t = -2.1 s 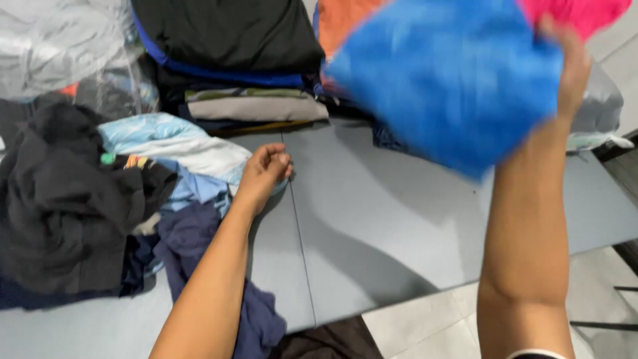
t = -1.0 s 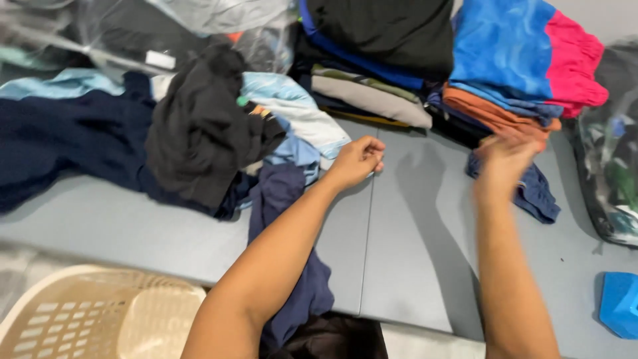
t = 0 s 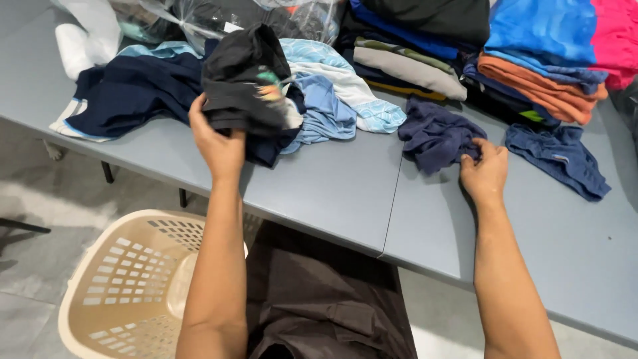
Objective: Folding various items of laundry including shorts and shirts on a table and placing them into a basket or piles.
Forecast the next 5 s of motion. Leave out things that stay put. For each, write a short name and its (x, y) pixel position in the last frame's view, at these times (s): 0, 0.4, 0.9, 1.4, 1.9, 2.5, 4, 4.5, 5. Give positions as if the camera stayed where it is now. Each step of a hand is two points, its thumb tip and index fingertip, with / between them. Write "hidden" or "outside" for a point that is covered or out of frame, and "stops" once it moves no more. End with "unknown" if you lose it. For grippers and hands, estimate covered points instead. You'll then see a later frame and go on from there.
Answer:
black shorts with dinosaur print: (247, 82) (266, 156) (349, 164) (320, 168) (322, 186) (324, 155) (292, 154) (346, 166) (359, 139)
left hand: (236, 119)/(204, 94) (254, 174)/(254, 143) (245, 165)/(249, 133) (278, 101)/(283, 98) (318, 179)/(327, 161) (312, 126)/(310, 121) outside outside/(330, 18) (248, 17)/(209, 1)
right hand: (465, 158)/(474, 142) (401, 164)/(408, 144) (462, 161)/(469, 163) (462, 192)/(462, 206) (365, 157)/(354, 142) (365, 160)/(374, 133) (449, 130)/(442, 117) (377, 205)/(406, 176) (517, 173)/(550, 136)

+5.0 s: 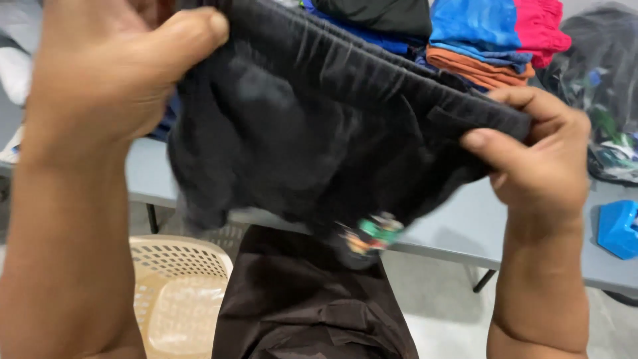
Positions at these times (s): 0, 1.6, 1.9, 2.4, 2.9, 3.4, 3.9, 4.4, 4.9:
black shorts with dinosaur print: (329, 130) (411, 66) (340, 162) (376, 186) (363, 184) (360, 189) (363, 191) (366, 217) (363, 205)
right hand: (468, 138)/(488, 103) (480, 63)/(480, 45) (416, 212)/(394, 210) (484, 192)/(474, 170) (403, 208)/(402, 187) (430, 206)/(417, 183) (429, 194)/(441, 183) (462, 241)/(453, 232) (438, 193)/(452, 177)

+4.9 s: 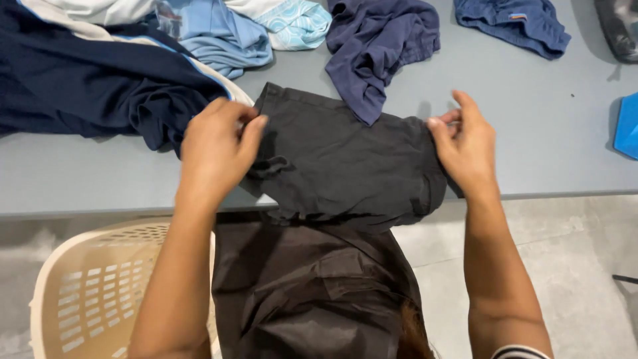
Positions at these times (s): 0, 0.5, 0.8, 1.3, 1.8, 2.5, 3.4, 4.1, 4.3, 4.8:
black shorts with dinosaur print: (341, 162) (332, 149) (337, 116) (337, 109) (328, 105) (334, 113) (338, 127) (339, 126) (340, 126) (343, 151)
left hand: (265, 122)/(255, 120) (238, 84)/(236, 93) outside (254, 86)/(261, 75) (207, 71)/(228, 65) (292, 177)/(278, 184) (277, 140)/(261, 141) (273, 125)/(266, 132) (288, 142)/(271, 103) (291, 157)/(291, 130)
right hand: (432, 125)/(449, 100) (454, 116)/(453, 119) (436, 29)/(438, 26) (394, 83)/(396, 73) (382, 97)/(389, 79) (410, 177)/(416, 180) (429, 145)/(441, 156) (424, 132)/(436, 135) (410, 147)/(425, 145) (455, 160)/(505, 115)

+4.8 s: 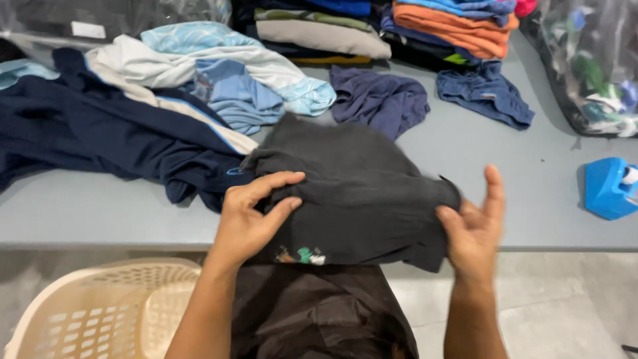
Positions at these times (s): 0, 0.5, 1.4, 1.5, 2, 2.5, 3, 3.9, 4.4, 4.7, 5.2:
black shorts with dinosaur print: (344, 197) (355, 238) (348, 189) (351, 188) (348, 192) (353, 185) (352, 180) (349, 192) (353, 194) (352, 196) (363, 201)
left hand: (299, 201)/(301, 177) (254, 258)/(264, 242) (352, 203)/(346, 168) (348, 207)/(339, 170) (305, 187)/(290, 150) (330, 260)/(335, 209) (289, 190)/(302, 188) (336, 211)/(330, 174) (333, 217)/(326, 179) (330, 220)/(324, 184) (320, 219)/(322, 167)
right hand: (442, 210)/(483, 173) (465, 250)/(479, 238) (393, 176)/(402, 141) (369, 192)/(370, 156) (398, 192)/(400, 161) (383, 217)/(381, 182) (437, 216)/(420, 196) (390, 198)/(389, 167) (415, 184)/(437, 154) (414, 200)/(438, 175) (432, 193)/(435, 170)

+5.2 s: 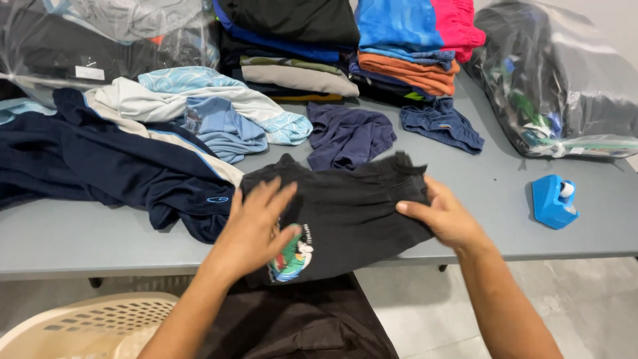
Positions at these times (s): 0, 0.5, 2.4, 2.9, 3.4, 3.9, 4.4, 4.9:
black shorts with dinosaur print: (334, 217) (367, 179) (448, 268) (452, 154) (454, 69) (435, 195) (491, 132) (412, 211)
left hand: (296, 237)/(297, 189) (308, 203)/(300, 190) (312, 210)/(307, 210) (348, 158)/(353, 153) (305, 111)/(342, 128) (337, 123)/(358, 141) (333, 123)/(361, 145) (359, 147)/(370, 152)
right hand: (394, 208)/(395, 188) (443, 134)/(434, 104) unknown

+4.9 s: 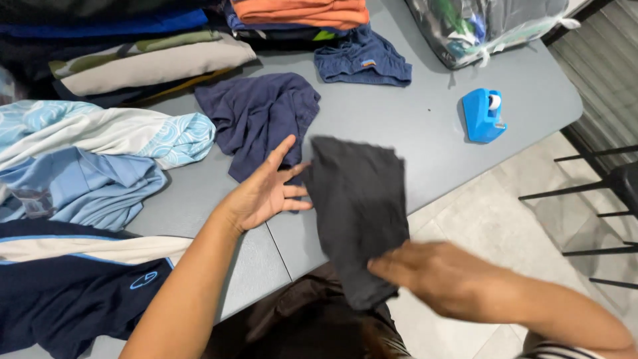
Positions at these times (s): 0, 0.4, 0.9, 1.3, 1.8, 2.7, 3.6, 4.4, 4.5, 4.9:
black shorts with dinosaur print: (359, 217) (366, 215) (306, 220) (273, 214) (237, 238) (231, 240) (241, 228) (234, 235) (233, 233) (244, 231)
left hand: (276, 154)/(292, 137) (315, 195)/(308, 155) (259, 158)/(261, 148) (236, 224)/(229, 195) (117, 302)/(115, 269) (325, 251)/(328, 249) (167, 272)/(145, 291) (236, 254)/(218, 232) (235, 254)/(210, 226) (240, 256)/(213, 224)
right hand: (412, 271)/(373, 259) (412, 261)/(380, 249) (353, 329)/(315, 314) (344, 189)/(342, 177) (346, 218)/(350, 225) (290, 127)/(266, 121) (296, 172)/(284, 143) (252, 261)/(225, 226) (262, 247)/(236, 212) (288, 211)/(268, 180)

